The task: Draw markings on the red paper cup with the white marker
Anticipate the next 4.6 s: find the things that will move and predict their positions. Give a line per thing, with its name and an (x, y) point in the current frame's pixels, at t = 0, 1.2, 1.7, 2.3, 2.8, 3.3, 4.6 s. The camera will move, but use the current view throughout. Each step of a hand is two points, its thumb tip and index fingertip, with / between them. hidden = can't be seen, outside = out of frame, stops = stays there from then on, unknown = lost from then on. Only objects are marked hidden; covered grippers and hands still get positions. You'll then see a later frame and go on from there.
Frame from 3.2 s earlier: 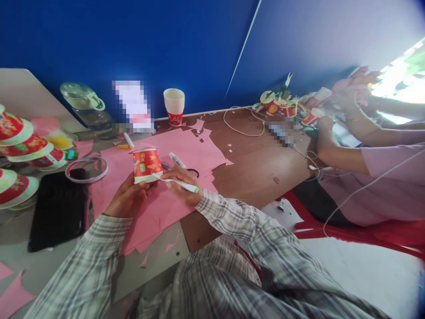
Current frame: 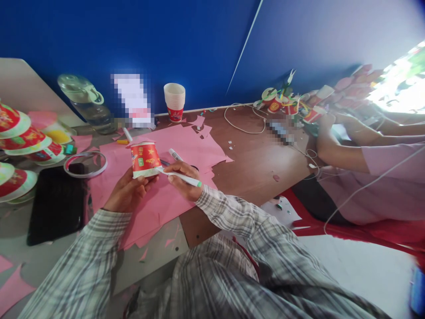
left hand: (144, 177)/(146, 164) (142, 178)/(146, 164) (143, 179)/(146, 160) (148, 180)/(146, 162) (151, 180)/(149, 164) stops
right hand: (172, 174)/(167, 180) (173, 172)/(167, 162) (168, 178)/(162, 163) (167, 183)/(158, 170) (166, 179)/(162, 173) (167, 177)/(162, 174) (169, 176)/(165, 173)

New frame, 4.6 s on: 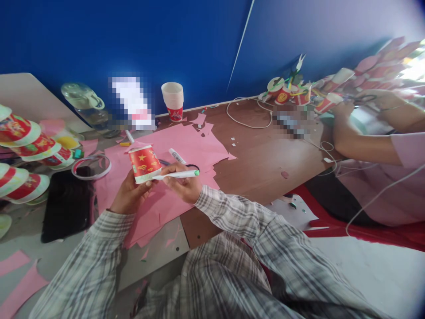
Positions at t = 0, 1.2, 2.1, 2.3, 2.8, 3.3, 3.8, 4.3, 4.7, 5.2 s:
white marker with green end: (177, 175) (181, 171) (181, 172) (182, 170) (184, 169) (188, 165) (181, 179) (183, 166) (178, 173) (179, 177)
right hand: (165, 177)/(162, 173) (169, 173)/(165, 171) (170, 174)/(166, 172) (171, 172)/(167, 170) (173, 170)/(169, 170) (178, 161)/(172, 152) (167, 174)/(159, 164) (174, 164)/(167, 159) (169, 172)/(160, 168) (168, 176)/(162, 174)

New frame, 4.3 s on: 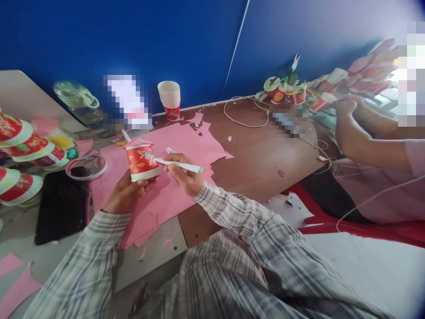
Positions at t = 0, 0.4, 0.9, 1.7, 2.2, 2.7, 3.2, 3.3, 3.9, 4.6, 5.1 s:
white marker with green end: (180, 165) (175, 172) (176, 177) (175, 178) (176, 178) stops
right hand: (171, 163)/(164, 158) (166, 171)/(157, 167) (165, 175)/(158, 174) (165, 177)/(157, 177) (165, 176)/(158, 176) (166, 176)/(158, 176) (168, 174)/(161, 173) (168, 174)/(161, 174) (170, 171)/(163, 172) (164, 175)/(159, 171) (165, 174)/(159, 170)

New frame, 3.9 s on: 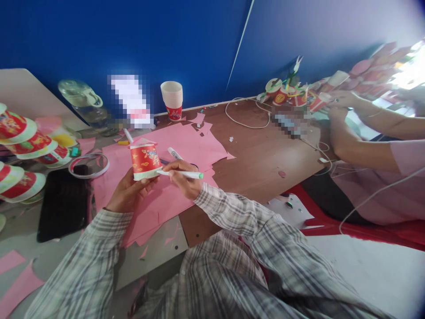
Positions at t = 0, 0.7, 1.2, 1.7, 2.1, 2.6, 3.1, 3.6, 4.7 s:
right hand: (172, 170)/(165, 171) (167, 174)/(161, 171) (167, 173)/(161, 169) (169, 175)/(163, 176) (168, 174)/(162, 167) (168, 172)/(163, 166) (169, 172)/(164, 167) (169, 173)/(163, 169) (165, 176)/(159, 171)

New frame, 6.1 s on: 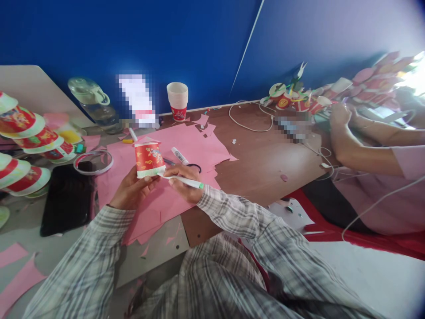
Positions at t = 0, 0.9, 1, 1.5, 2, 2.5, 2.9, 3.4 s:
right hand: (172, 178)/(166, 175) (173, 176)/(168, 174) (174, 174)/(170, 173) (173, 175)/(168, 171) (173, 174)/(168, 172) (172, 175)/(167, 173) (170, 176)/(165, 173) (173, 174)/(168, 164)

